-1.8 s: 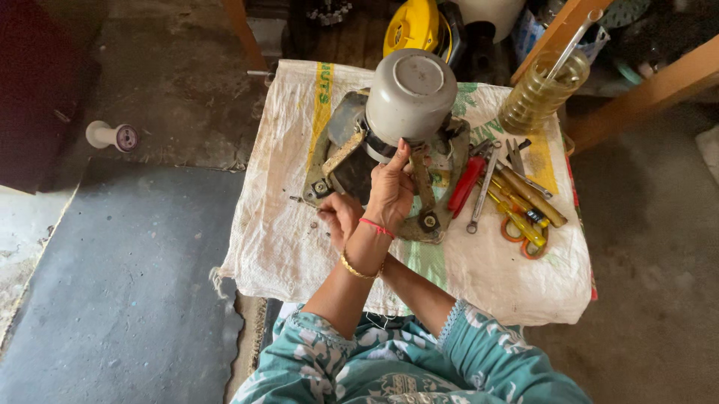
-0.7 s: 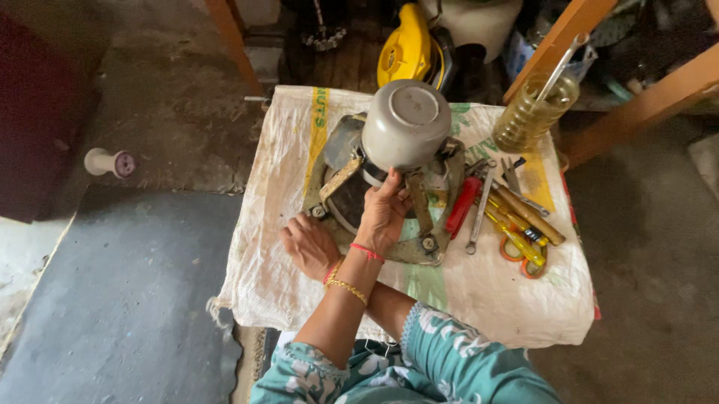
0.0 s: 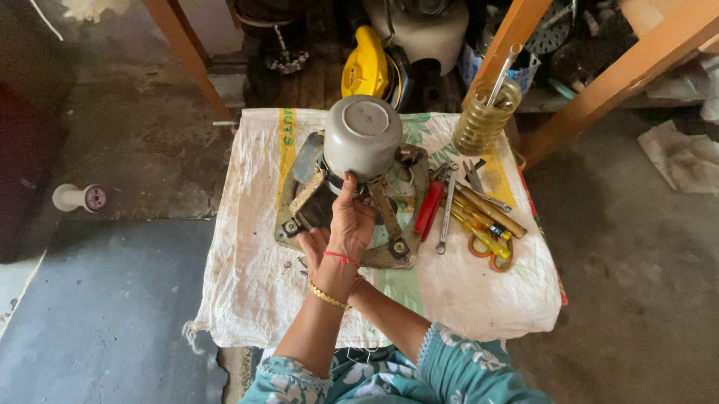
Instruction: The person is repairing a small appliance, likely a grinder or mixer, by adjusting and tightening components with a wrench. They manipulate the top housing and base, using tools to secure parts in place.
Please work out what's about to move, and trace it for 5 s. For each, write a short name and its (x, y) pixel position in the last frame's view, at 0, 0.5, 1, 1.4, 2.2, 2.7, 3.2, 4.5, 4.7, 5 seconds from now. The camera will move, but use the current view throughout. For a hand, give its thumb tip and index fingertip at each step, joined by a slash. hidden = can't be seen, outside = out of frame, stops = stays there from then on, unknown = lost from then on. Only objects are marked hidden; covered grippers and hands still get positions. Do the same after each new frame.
small metal bolt: hidden hidden (393, 198) (391, 191) (375, 188) stops
left hand: (348, 175)/(356, 168) (341, 174)/(348, 164) (316, 170)/(352, 155) (319, 170)/(352, 154) (317, 172)/(354, 156) (318, 173)/(356, 156) (319, 174)/(356, 156) stops
right hand: (308, 253)/(305, 242) (357, 263)/(348, 260) (404, 191)/(400, 189) (399, 186)/(395, 187) (379, 189)/(385, 187) (384, 186)/(386, 186) (390, 183)/(390, 182) (380, 191)/(383, 185) stops

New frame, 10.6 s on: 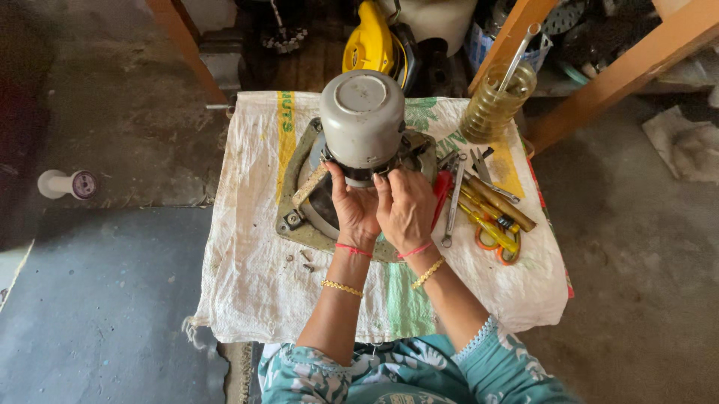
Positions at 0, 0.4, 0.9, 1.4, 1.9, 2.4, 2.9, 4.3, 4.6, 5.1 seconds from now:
grey fan motor with metal mounting frame: (362, 147) (362, 148) (360, 146) (373, 141) (375, 146) stops
long silver ring wrench: (455, 200) (455, 200) (455, 200) (455, 200) (455, 200) (465, 200) (461, 188) (464, 175) (470, 167) (434, 211)
small metal bolt: (379, 175) (379, 178) (379, 175) (390, 173) (392, 173) (394, 181) stops
left hand: (326, 164)/(365, 144) (317, 166)/(361, 144) (336, 178)/(354, 172) (395, 155)/(405, 71) (392, 152)/(411, 77) (390, 150)/(410, 77) (436, 122)/(405, 75) (427, 117)/(401, 72) stops
right hand: (377, 175)/(392, 187) (378, 177)/(391, 184) (375, 176)/(394, 183) (384, 177)/(398, 181) (387, 170)/(395, 181) (456, 171)/(465, 181) (460, 188)/(466, 187) (434, 181)/(436, 178) (436, 180)/(437, 178) (416, 202)/(415, 204)

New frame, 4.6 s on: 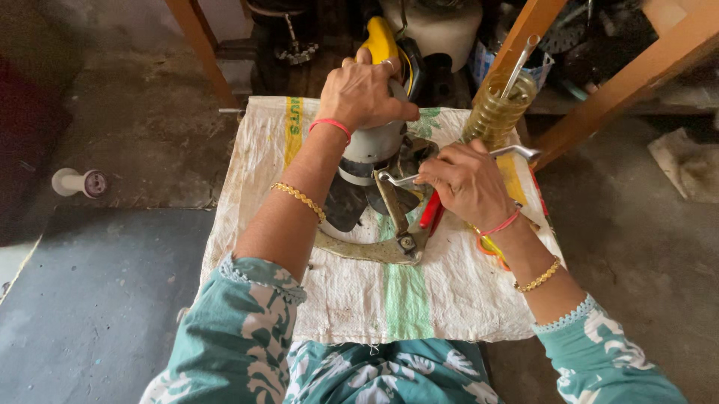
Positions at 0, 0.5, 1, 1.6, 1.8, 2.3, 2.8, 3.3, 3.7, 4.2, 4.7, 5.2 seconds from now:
long silver ring wrench: (458, 166) (426, 213) (429, 208) (442, 186) (457, 173) (429, 199) (424, 213) (431, 215) (453, 169) (438, 192) (417, 217) (446, 178)
right hand: (425, 178)/(426, 175) (408, 202)/(408, 204) (412, 199)/(412, 199) (416, 187)/(415, 180) (424, 183)/(418, 177) (409, 188)/(405, 186) (410, 196)/(408, 199) (418, 202)/(413, 199) (408, 184)/(417, 180) (405, 187)/(406, 187) (399, 207)/(401, 207) (407, 187)/(413, 184)

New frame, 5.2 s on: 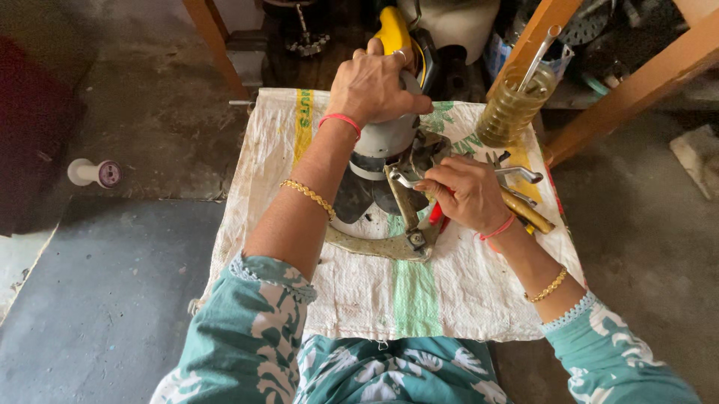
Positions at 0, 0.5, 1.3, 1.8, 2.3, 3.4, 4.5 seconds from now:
long silver ring wrench: (463, 176) (477, 155) (475, 164) (426, 221) (469, 174) (429, 212) (432, 211)
right hand: (421, 184)/(427, 180) (421, 180)/(437, 176) (423, 180)/(435, 180) (417, 194)/(410, 207) (421, 184)/(428, 181) (415, 193)/(411, 207) (416, 194)/(415, 194)

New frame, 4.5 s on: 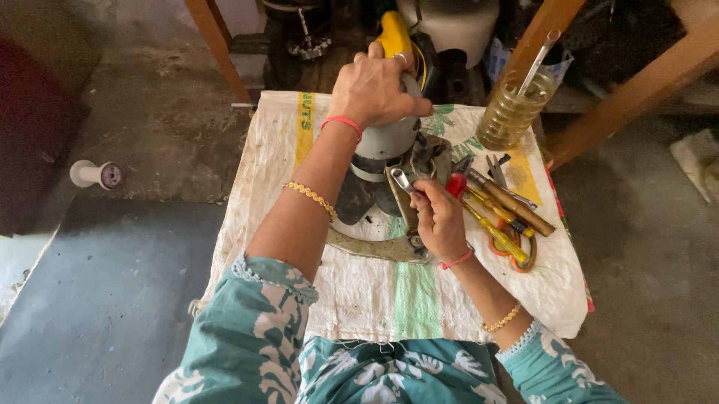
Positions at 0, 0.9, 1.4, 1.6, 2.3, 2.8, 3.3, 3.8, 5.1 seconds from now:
long silver ring wrench: (430, 210) (424, 211) (436, 210) (456, 188) (472, 158) (476, 160) (467, 172) (429, 207) (437, 204)

